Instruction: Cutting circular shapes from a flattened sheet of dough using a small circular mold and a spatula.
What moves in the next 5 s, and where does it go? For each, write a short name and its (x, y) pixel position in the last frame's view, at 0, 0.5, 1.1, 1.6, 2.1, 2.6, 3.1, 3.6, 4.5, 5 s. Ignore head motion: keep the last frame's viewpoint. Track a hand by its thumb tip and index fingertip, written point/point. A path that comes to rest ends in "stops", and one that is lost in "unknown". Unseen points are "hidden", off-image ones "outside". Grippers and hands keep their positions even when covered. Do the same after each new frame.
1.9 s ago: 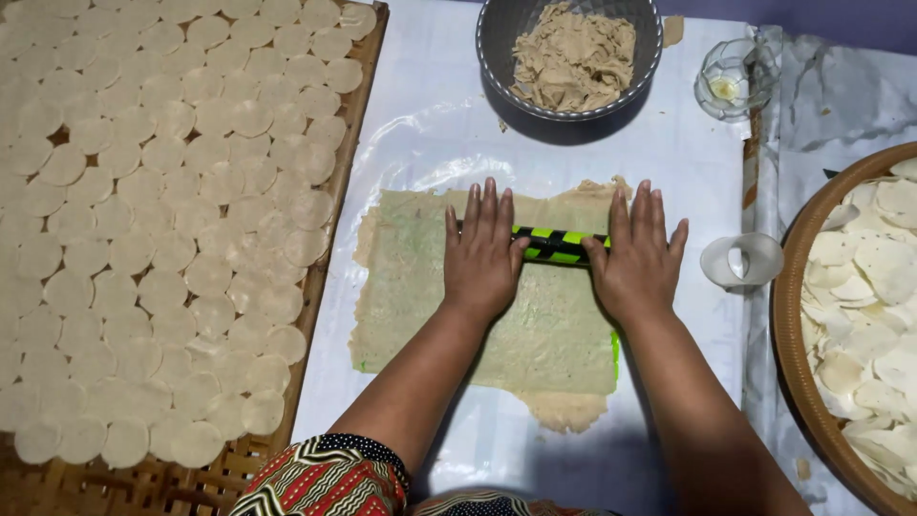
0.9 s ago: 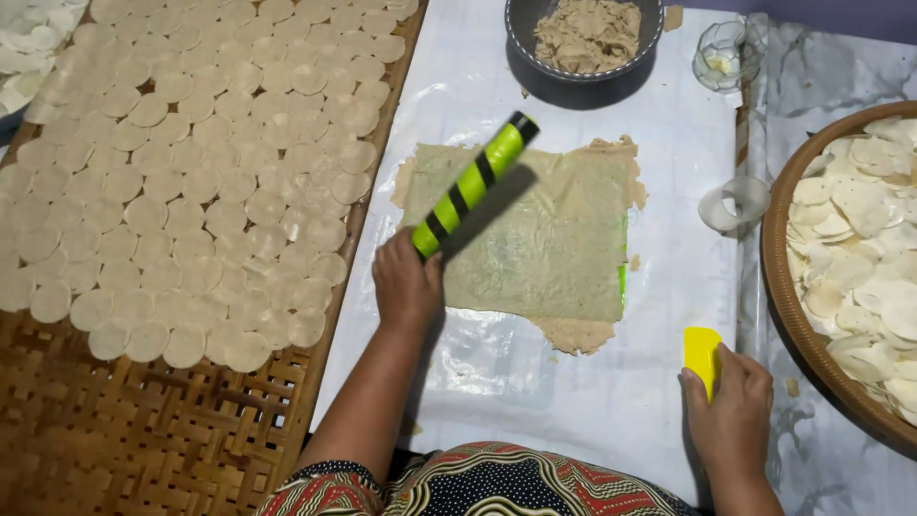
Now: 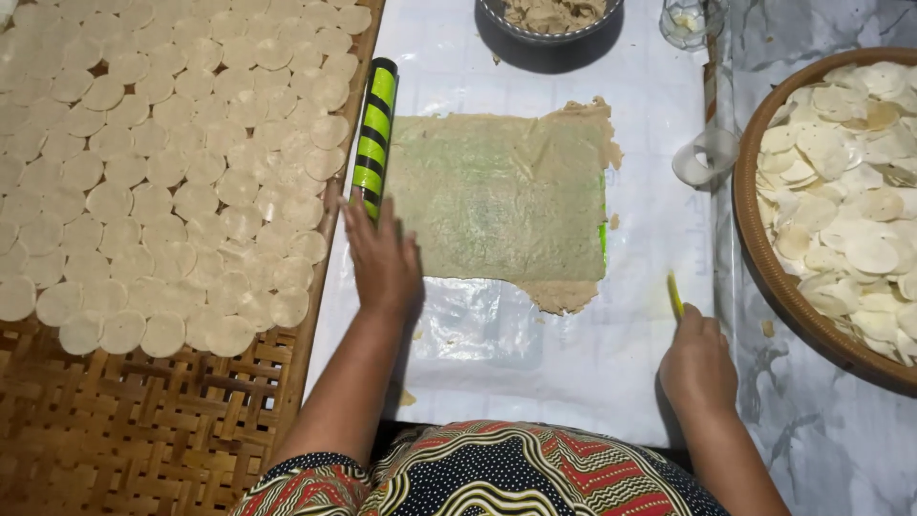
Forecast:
green and black striped rolling pin: (372, 140) (368, 150) (368, 150) (368, 150) (368, 150) (368, 150) (368, 150) (368, 150) (369, 134) (464, 133)
yellow plastic spatula: (678, 305) (552, 284) (667, 257) (594, 127) (613, 120) (672, 193) (654, 294) (578, 304) (654, 189) (654, 189)
left hand: (408, 234)/(383, 195) (532, 333)/(538, 321) (531, 336)/(531, 322) (537, 333)/(547, 309) (536, 331)/(545, 303) (553, 302)/(555, 290) (579, 171)/(581, 162) (447, 185)/(451, 170) (384, 179)/(339, 131) (439, 144)/(442, 102)
right hand: (679, 340)/(686, 304) (550, 294)/(549, 280) (669, 271)/(665, 263) (597, 134)/(593, 126) (608, 125)/(608, 118) (671, 192)/(672, 182) (651, 302)/(648, 273) (577, 304)/(573, 282) (637, 177)/(663, 142) (686, 175)/(692, 176)

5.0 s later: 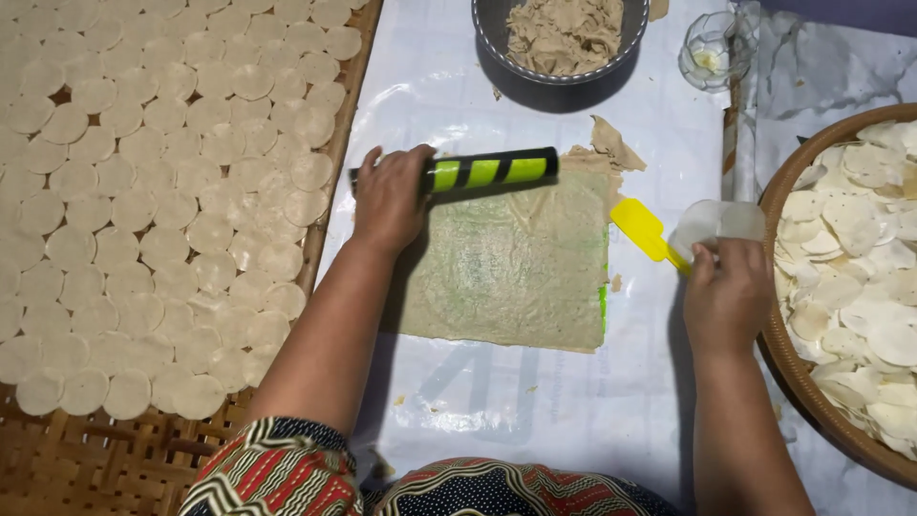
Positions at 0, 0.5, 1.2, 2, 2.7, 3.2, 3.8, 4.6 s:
green and black striped rolling pin: (456, 173) (509, 110) stops
translucent circular mold: (718, 231) (665, 328) (605, 339) (595, 337) (586, 336) (580, 337) (536, 335) (528, 323)
left hand: (426, 193)/(431, 150) (508, 156)/(499, 91) (507, 370)/(496, 344) (508, 387)/(495, 362) (466, 395)/(457, 393) (461, 393)/(449, 394) (460, 393)/(449, 394) (475, 346)/(471, 338)
right hand: (698, 250)/(705, 252) (653, 348)/(659, 349) (612, 372)/(615, 360) (566, 346)/(592, 300) (556, 333)/(575, 315) (562, 343)/(584, 311) (518, 345)/(537, 307) (502, 329)/(524, 302)

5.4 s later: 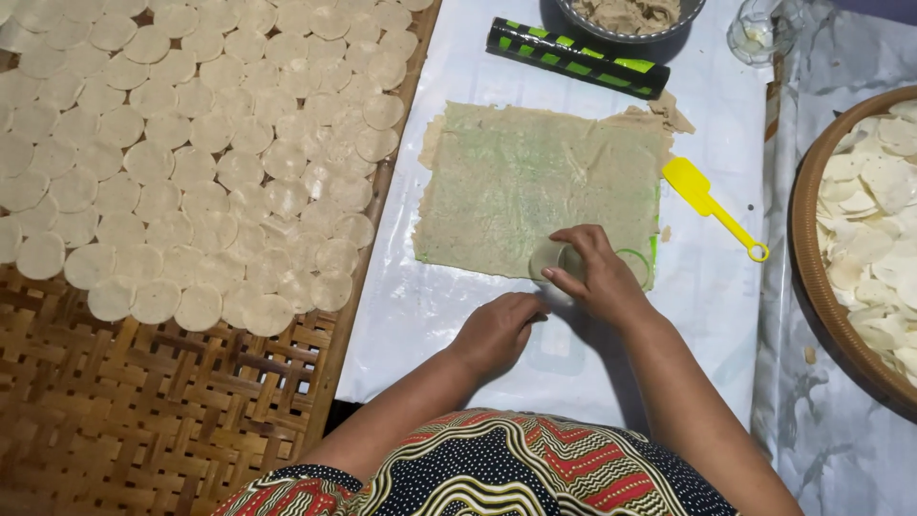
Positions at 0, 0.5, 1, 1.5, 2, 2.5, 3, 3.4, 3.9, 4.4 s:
translucent circular mold: (560, 261) (548, 251) (548, 250) (514, 257) (499, 246) (498, 246) (460, 252) (455, 244) (451, 240) (454, 187)
left hand: (532, 323)/(542, 312) (504, 298)/(488, 309) (494, 296)/(480, 311) (493, 298)/(478, 311) (492, 296)/(476, 310) (491, 298)/(476, 311) (488, 304)/(478, 313) (488, 304)/(475, 312) (488, 305)/(476, 313) (489, 297)/(476, 310)
right hand: (547, 273)/(556, 235) (522, 260)/(538, 233) (524, 265)/(537, 245) (504, 280)/(512, 237) (480, 259)/(490, 232) (479, 260)/(489, 234) (456, 274)/(456, 234) (444, 263)/(446, 228) (438, 258)/(440, 228) (436, 195)/(447, 167)

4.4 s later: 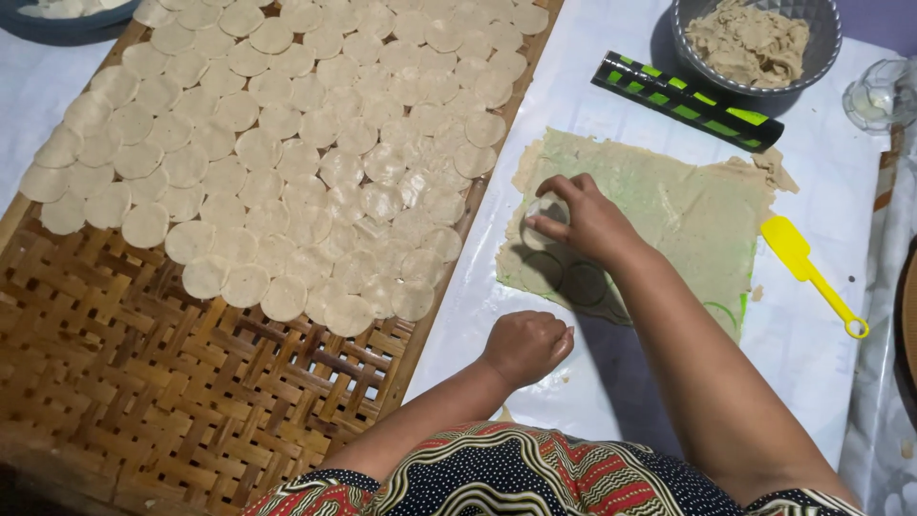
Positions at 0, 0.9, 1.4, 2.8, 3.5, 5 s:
translucent circular mold: (549, 216) (532, 220) (585, 230) (634, 248) (627, 247) (676, 262)
right hand: (530, 223)/(543, 196) (519, 231)/(527, 202) (568, 236)/(581, 212) (614, 252)/(629, 230) (609, 253)/(624, 235) (660, 260)/(674, 238)

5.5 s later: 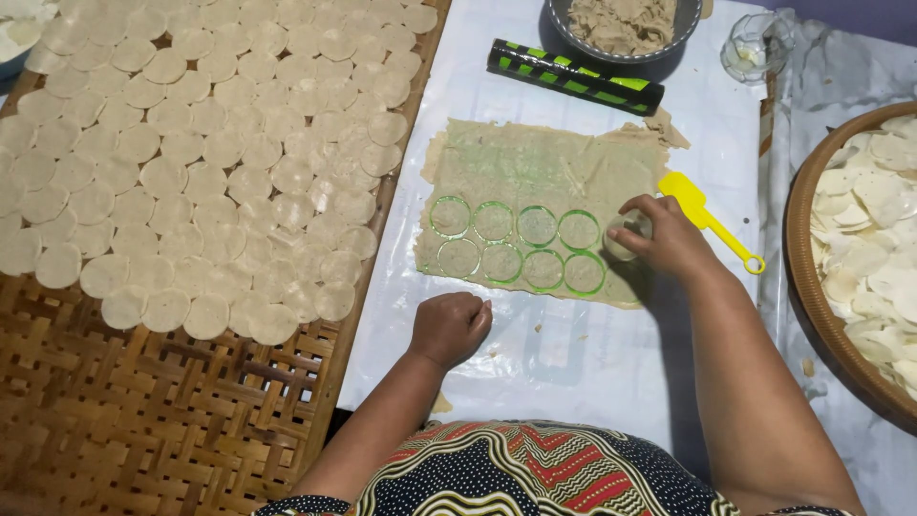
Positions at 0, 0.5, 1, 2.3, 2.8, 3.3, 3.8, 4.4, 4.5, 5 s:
translucent circular mold: (629, 232) (624, 239) (651, 195) (628, 184) (589, 189) (588, 193) (557, 181) (541, 184) (543, 186) (538, 178)
right hand: (611, 236)/(624, 213) (604, 246)/(615, 225) (630, 196)/(644, 179) (608, 181)/(629, 161) (571, 196)/(582, 176) (570, 199)/(579, 179) (540, 183)/(553, 159) (525, 190)/(538, 169) (525, 196)/(533, 175) (521, 182)/(534, 160)

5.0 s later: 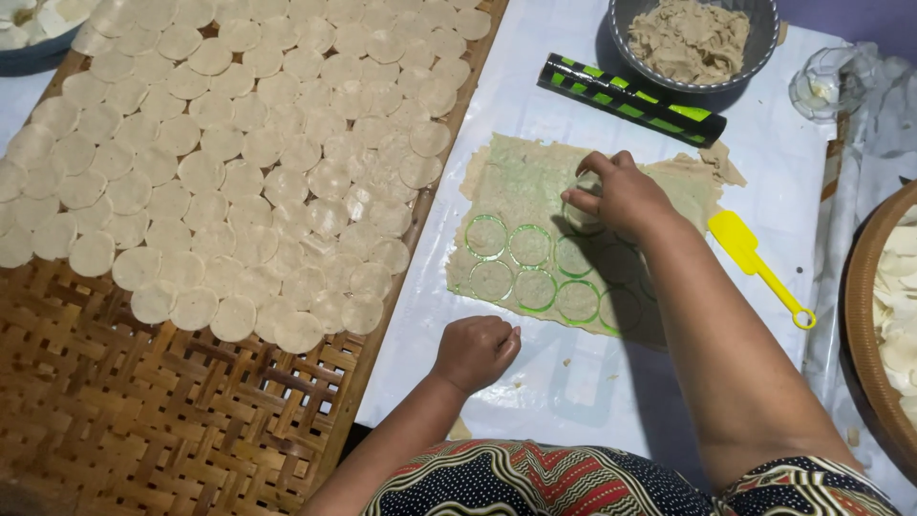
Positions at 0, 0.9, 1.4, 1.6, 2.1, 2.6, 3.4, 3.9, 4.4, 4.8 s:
translucent circular mold: (585, 198) (546, 200) (544, 190) (514, 182) (502, 187) (507, 191) (507, 151) (511, 144) (558, 154) (553, 154)
right hand: (567, 201)/(582, 177) (528, 211)/(536, 186) (525, 199)/(538, 172) (500, 186)/(511, 157) (487, 196)/(497, 172) (492, 194)/(502, 168) (488, 158)/(501, 136) (493, 150)/(508, 130) (538, 157)/(556, 138) (534, 167)/(547, 144)

